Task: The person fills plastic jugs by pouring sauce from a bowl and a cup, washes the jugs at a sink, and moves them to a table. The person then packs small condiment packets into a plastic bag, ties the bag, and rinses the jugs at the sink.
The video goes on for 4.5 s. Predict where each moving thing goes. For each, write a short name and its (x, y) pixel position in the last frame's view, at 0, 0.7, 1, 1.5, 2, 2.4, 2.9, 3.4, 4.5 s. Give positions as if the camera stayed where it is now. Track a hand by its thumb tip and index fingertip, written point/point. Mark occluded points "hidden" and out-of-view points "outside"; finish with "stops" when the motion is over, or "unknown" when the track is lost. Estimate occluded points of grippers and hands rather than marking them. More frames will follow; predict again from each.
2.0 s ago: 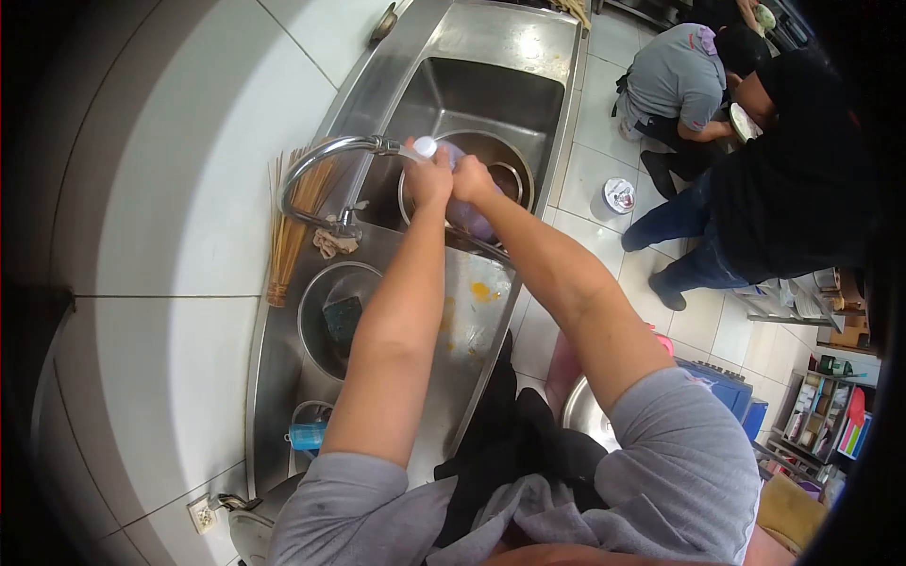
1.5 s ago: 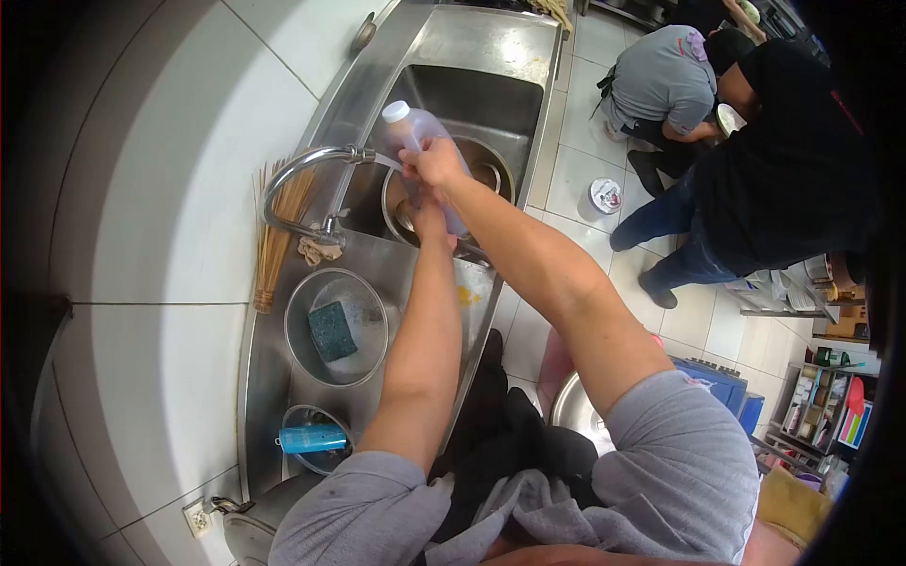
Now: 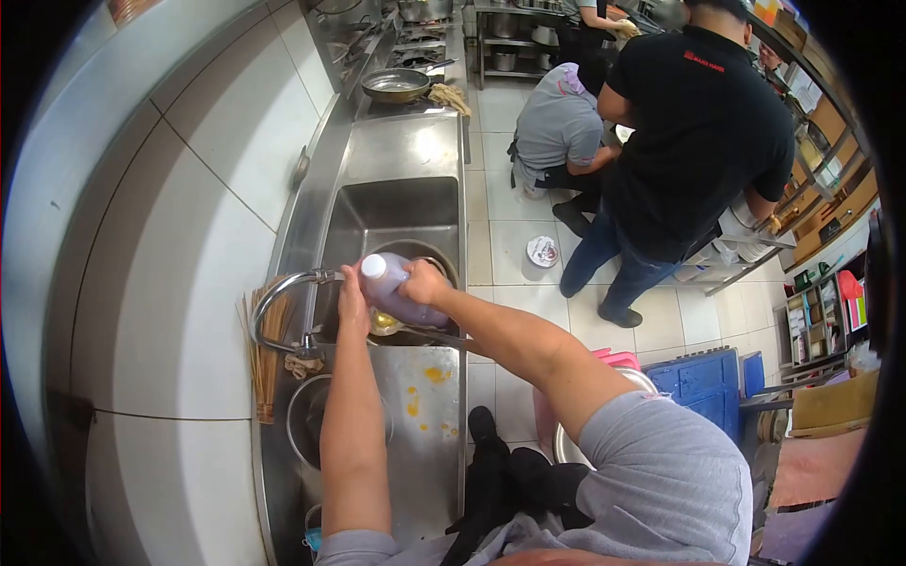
sauce-filled plastic jug with white cap: (396, 289) (411, 259) (415, 300) (477, 408) (643, 494) (693, 508) outside outside (690, 517)
chrome faucet handle: (310, 340) (307, 328) (314, 339) (341, 378) hidden hidden hidden hidden hidden
left hand: (346, 263)/(364, 257) (288, 321)/(300, 322) (296, 301)/(297, 292) (427, 361)/(421, 330) (533, 446)/(518, 430) (551, 445)/(545, 438) (564, 459)/(556, 448) (635, 483)/(630, 475) (677, 480)/(678, 477)
right hand: (403, 292)/(402, 278) (424, 258)/(419, 243) (445, 307)/(430, 291) (508, 425)/(497, 411) (665, 510)/(664, 494) (693, 533)/(697, 523) outside outside outside

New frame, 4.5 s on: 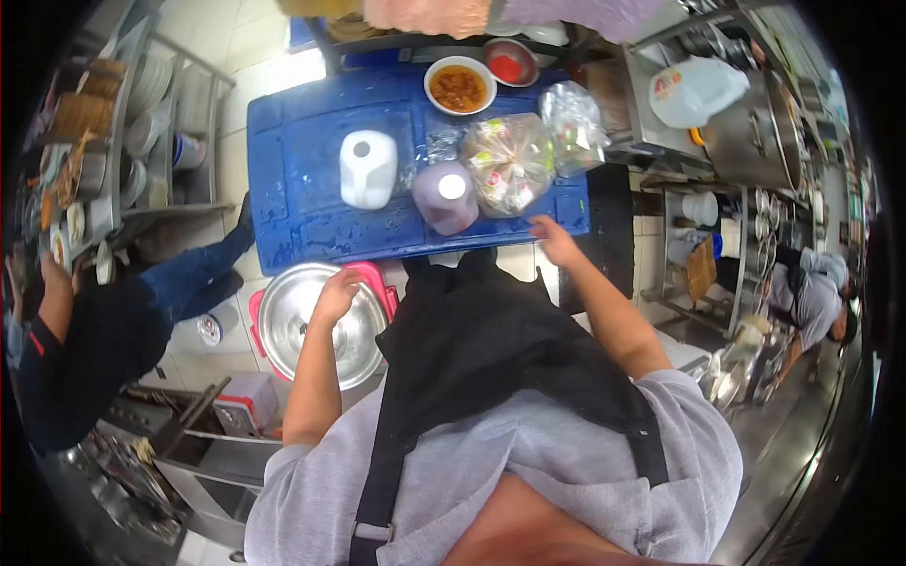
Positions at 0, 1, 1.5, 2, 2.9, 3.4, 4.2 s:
left hand: (354, 290)/(358, 274) (651, 245)/(653, 242) (695, 236)/(693, 239) (748, 245)/(746, 247) (722, 100)/(713, 85) (724, 112)/(714, 97) (579, 232)/(556, 229)
right hand: (540, 243)/(531, 223) (681, 338)/(676, 335) (699, 341)/(696, 337) (717, 349)/(714, 347) (726, 262)/(723, 261) (710, 276)/(708, 276) (708, 274)/(705, 275)

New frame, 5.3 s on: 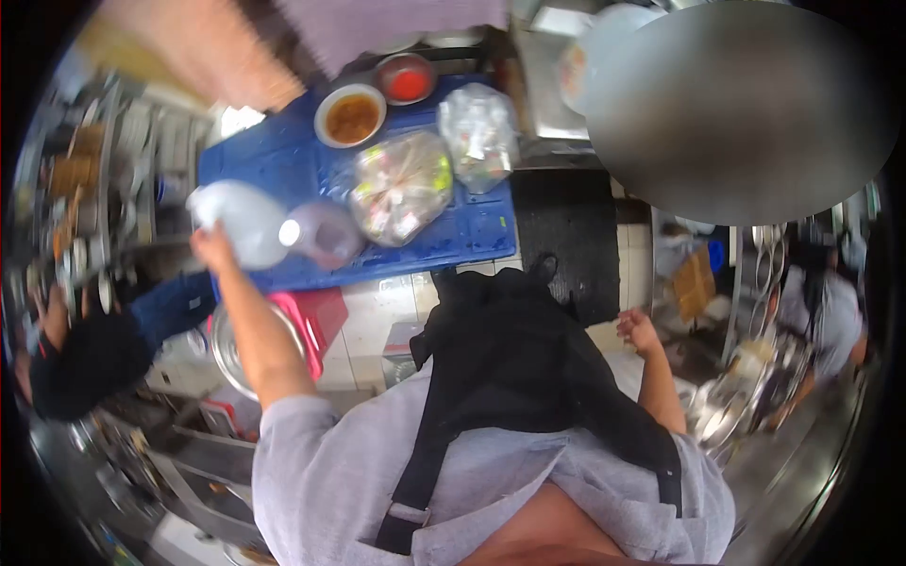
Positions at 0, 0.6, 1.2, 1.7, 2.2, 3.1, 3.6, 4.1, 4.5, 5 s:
uncapped white plastic jug: (241, 224) (719, 188) (782, 347) (778, 404) (786, 409) (787, 390) (777, 396) (736, 415) stops
steel bowl of red sauce: (727, 419) (727, 419) (727, 419) (727, 419) (726, 422) (723, 411) (738, 442) (731, 478) stops
left hand: (214, 221)/(202, 230) (733, 157)/(727, 118) (794, 344)/(799, 338) (792, 398)/(796, 396) (794, 413)/(797, 407) (797, 392)/(801, 386) (785, 400)/(789, 393) (743, 417)/(748, 410) (748, 447)/(743, 444) (750, 447)/(751, 444)
right hand: (622, 321)/(618, 316) (651, 344)/(648, 340) (698, 396)/(696, 392) (709, 443)/(708, 443) (713, 449)/(703, 457) (711, 436)/(709, 438) (724, 464)/(724, 467) (709, 498)/(699, 507) (707, 501)/(693, 511) (711, 504)/(710, 507)

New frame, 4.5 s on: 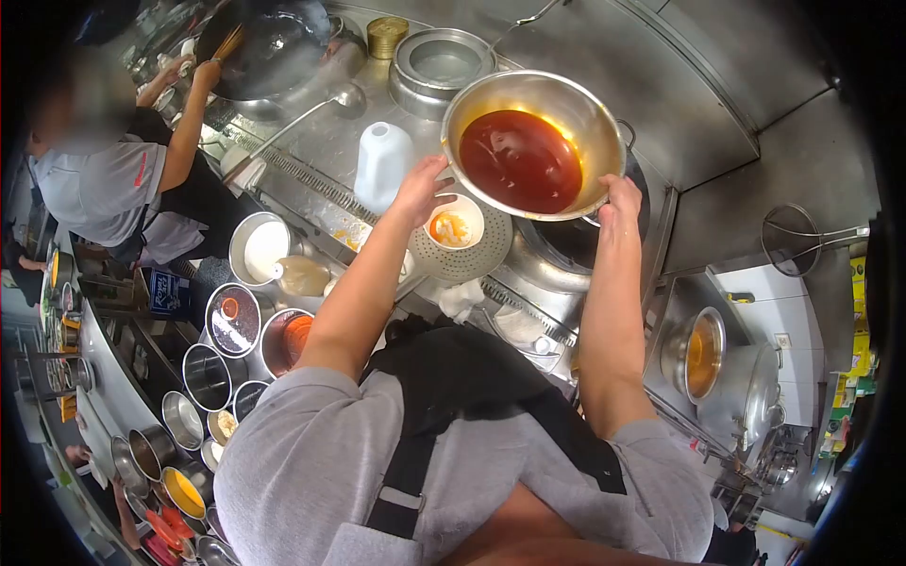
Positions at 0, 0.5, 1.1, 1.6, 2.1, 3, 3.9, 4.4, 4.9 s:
steel bowl of red sauce: (534, 144) (528, 138) (477, 120) (459, 113) (443, 111) (426, 110) stops
left hand: (446, 160)/(443, 159) (449, 165)/(440, 164) (430, 164)/(426, 154) (426, 165)/(422, 151) (421, 162)/(416, 151) stops
right hand: (599, 176)/(614, 171) (595, 150)/(595, 138) (579, 118)/(579, 111) (575, 99)/(575, 94) (566, 86)/(565, 83) (559, 74)/(559, 71) (554, 71)/(553, 66) (556, 66)/(557, 63) (555, 61)/(555, 60)

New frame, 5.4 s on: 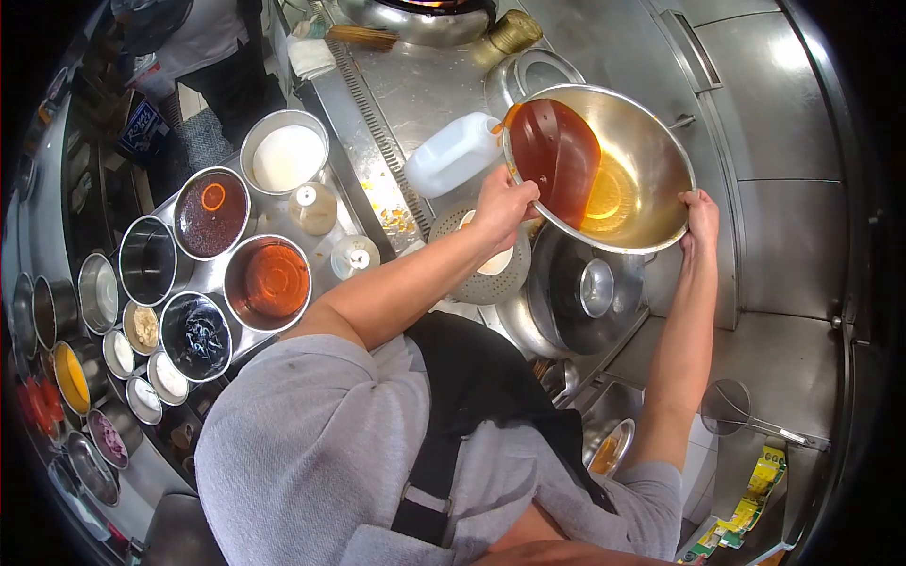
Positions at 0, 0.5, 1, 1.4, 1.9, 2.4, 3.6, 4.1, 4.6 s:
right hand: (681, 194)/(685, 195) (681, 190)/(685, 190) (682, 189)/(684, 187) (684, 190)/(685, 187) (686, 187)/(688, 187) (687, 186)/(690, 185) (692, 185)/(694, 183) stops

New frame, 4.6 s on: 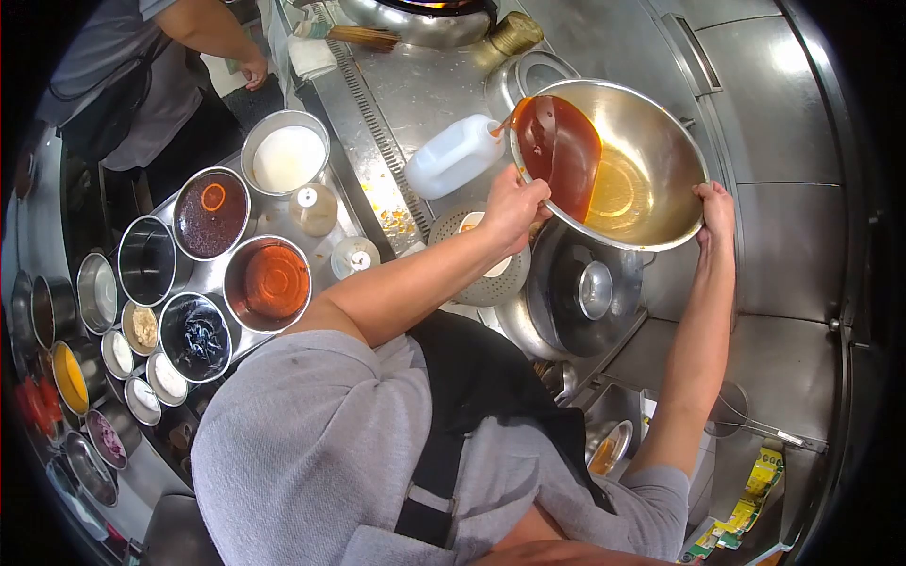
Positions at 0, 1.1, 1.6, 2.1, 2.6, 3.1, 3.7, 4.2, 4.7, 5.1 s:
right hand: (695, 187)/(697, 186) (698, 184)/(698, 181) (700, 181)/(701, 179) (703, 180)/(704, 179) (707, 179)/(707, 175) (709, 177)/(711, 174) (710, 176)/(713, 175) (711, 176)/(712, 172) stops

